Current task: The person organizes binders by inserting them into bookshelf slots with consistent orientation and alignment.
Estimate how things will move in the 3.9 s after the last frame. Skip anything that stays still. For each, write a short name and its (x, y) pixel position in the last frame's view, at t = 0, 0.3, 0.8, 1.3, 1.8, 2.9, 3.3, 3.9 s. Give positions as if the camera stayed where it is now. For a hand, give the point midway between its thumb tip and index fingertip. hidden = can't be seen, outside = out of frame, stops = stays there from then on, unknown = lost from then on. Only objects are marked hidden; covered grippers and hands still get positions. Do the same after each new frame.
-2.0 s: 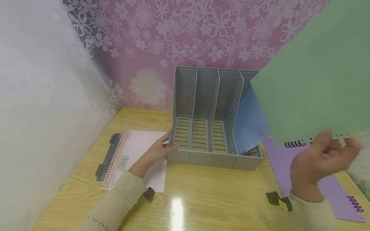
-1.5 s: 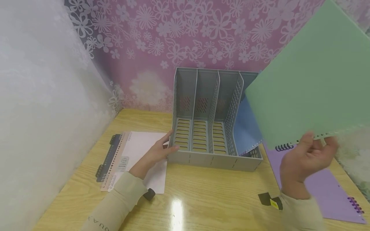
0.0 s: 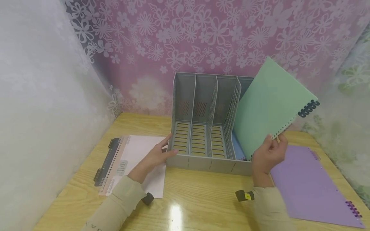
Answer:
green binder notebook: (271, 106) (269, 106) (264, 104) (260, 103) (254, 109) (259, 117) stops
right hand: (277, 132) (275, 130) (270, 126) (265, 122) (259, 130) (259, 137) (263, 139) (278, 143)

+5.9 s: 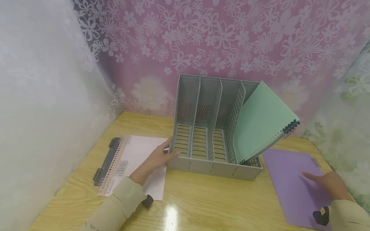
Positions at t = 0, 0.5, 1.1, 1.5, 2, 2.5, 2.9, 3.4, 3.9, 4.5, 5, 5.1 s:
purple binder notebook: (304, 189) (304, 189) (304, 188) (304, 188) (303, 188) (301, 186) (301, 184) (300, 183) (299, 177) (300, 167) (307, 163) (310, 161)
right hand: (315, 179) (320, 184) (322, 183) (321, 183) (321, 180) (319, 183) (321, 177) (326, 175) (331, 167) (334, 157) (342, 156) (344, 156)

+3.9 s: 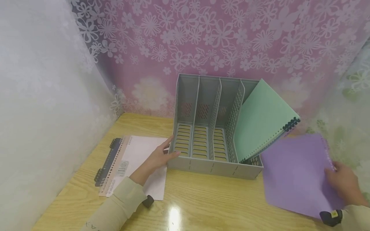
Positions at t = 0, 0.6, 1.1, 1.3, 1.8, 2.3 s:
purple binder notebook: (299, 175) (299, 165) (304, 160) (306, 158) (314, 144) (328, 129)
right hand: (334, 165) (336, 155) (345, 154) (347, 153) (352, 148) (361, 149)

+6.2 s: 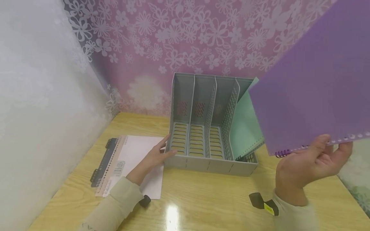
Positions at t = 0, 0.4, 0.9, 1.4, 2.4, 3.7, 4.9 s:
purple binder notebook: hidden (310, 89) (283, 98) (266, 104) (253, 110) (249, 112) (255, 116)

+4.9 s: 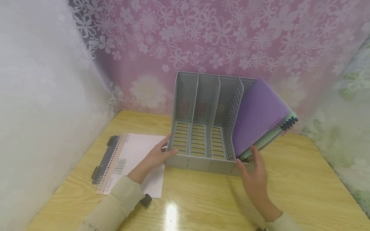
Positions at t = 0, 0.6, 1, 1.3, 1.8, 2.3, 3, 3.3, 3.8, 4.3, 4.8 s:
left hand: (179, 141) (178, 141) (168, 141) (159, 143) (140, 143) (127, 146) (128, 157) (128, 161) (127, 159) (130, 146) (134, 151)
right hand: (249, 153) (258, 159) (258, 157) (255, 154) (251, 151) stops

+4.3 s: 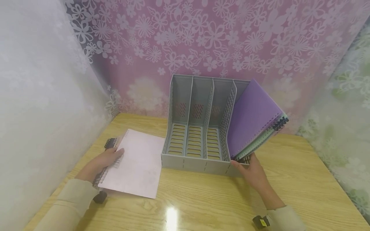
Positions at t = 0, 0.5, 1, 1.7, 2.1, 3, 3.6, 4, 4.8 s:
pale pink binder notebook: (134, 163) (135, 164) (134, 163) (135, 159) (133, 151) (122, 121) (126, 119) (134, 122) (150, 127)
left hand: (127, 148) (130, 153) (130, 153) (131, 150) (127, 141) (113, 125) (114, 121) unknown

